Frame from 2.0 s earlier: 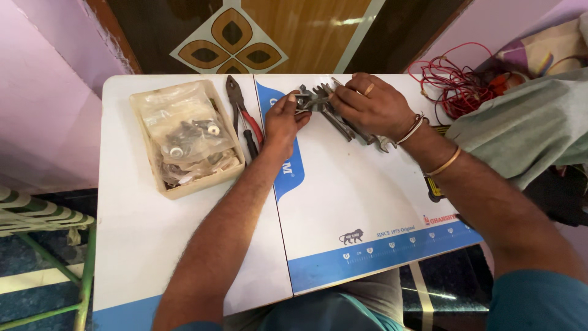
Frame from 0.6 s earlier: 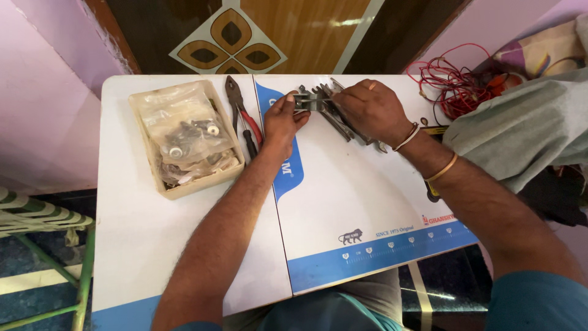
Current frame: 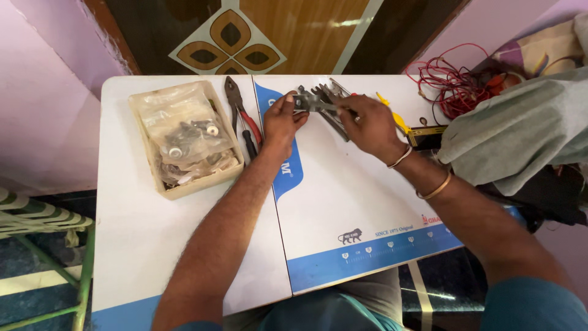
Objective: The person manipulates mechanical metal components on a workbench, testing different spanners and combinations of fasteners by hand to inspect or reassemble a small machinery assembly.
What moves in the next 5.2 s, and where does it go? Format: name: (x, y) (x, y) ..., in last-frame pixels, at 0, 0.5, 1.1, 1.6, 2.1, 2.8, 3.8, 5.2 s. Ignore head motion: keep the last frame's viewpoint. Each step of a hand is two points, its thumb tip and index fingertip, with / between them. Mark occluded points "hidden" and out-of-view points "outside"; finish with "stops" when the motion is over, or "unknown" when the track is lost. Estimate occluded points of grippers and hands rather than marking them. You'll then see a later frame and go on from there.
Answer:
small steel spanner: (334, 109) (329, 102) (330, 104) (329, 111) (331, 106) (334, 105) (332, 102) (326, 128)
right hand: (340, 111)/(338, 104) (342, 106)/(333, 98) (340, 109)/(335, 104) (334, 112)/(331, 108) (342, 111)/(334, 104) (342, 110)/(338, 103) (344, 105)/(337, 97) (318, 131)/(320, 123)

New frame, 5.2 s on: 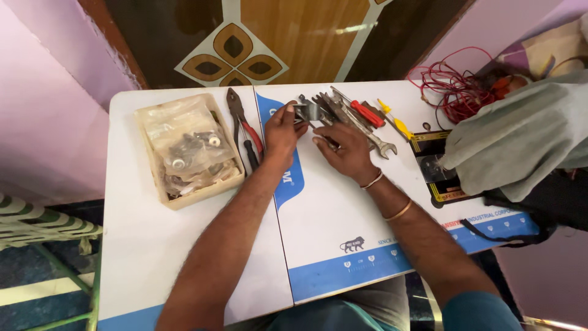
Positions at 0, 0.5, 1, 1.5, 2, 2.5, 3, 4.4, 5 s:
small steel spanner: (323, 136) (323, 137) (325, 131) (326, 132) (331, 124) (332, 134) (330, 126) stops
right hand: (316, 140)/(318, 131) (317, 139)/(317, 126) (325, 135)/(325, 125) (325, 136)/(324, 125) (337, 131)/(328, 123) (332, 137)/(328, 132) (340, 135)/(328, 125) (343, 128)/(326, 119) (335, 130)/(325, 119)

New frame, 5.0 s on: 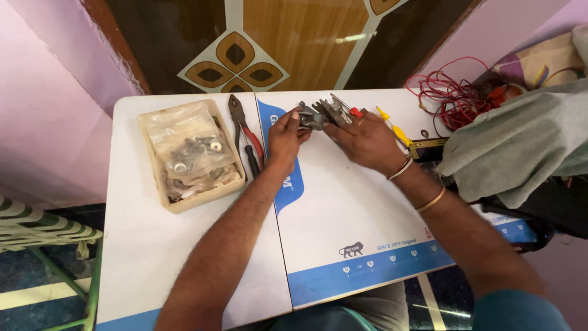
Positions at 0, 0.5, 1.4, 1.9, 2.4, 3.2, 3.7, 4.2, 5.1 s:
right hand: (335, 136)/(325, 125) (339, 142)/(335, 129) (346, 132)/(327, 124) (335, 143)/(331, 135) (348, 136)/(328, 125) (329, 138)/(326, 126) (336, 142)/(333, 130) stops

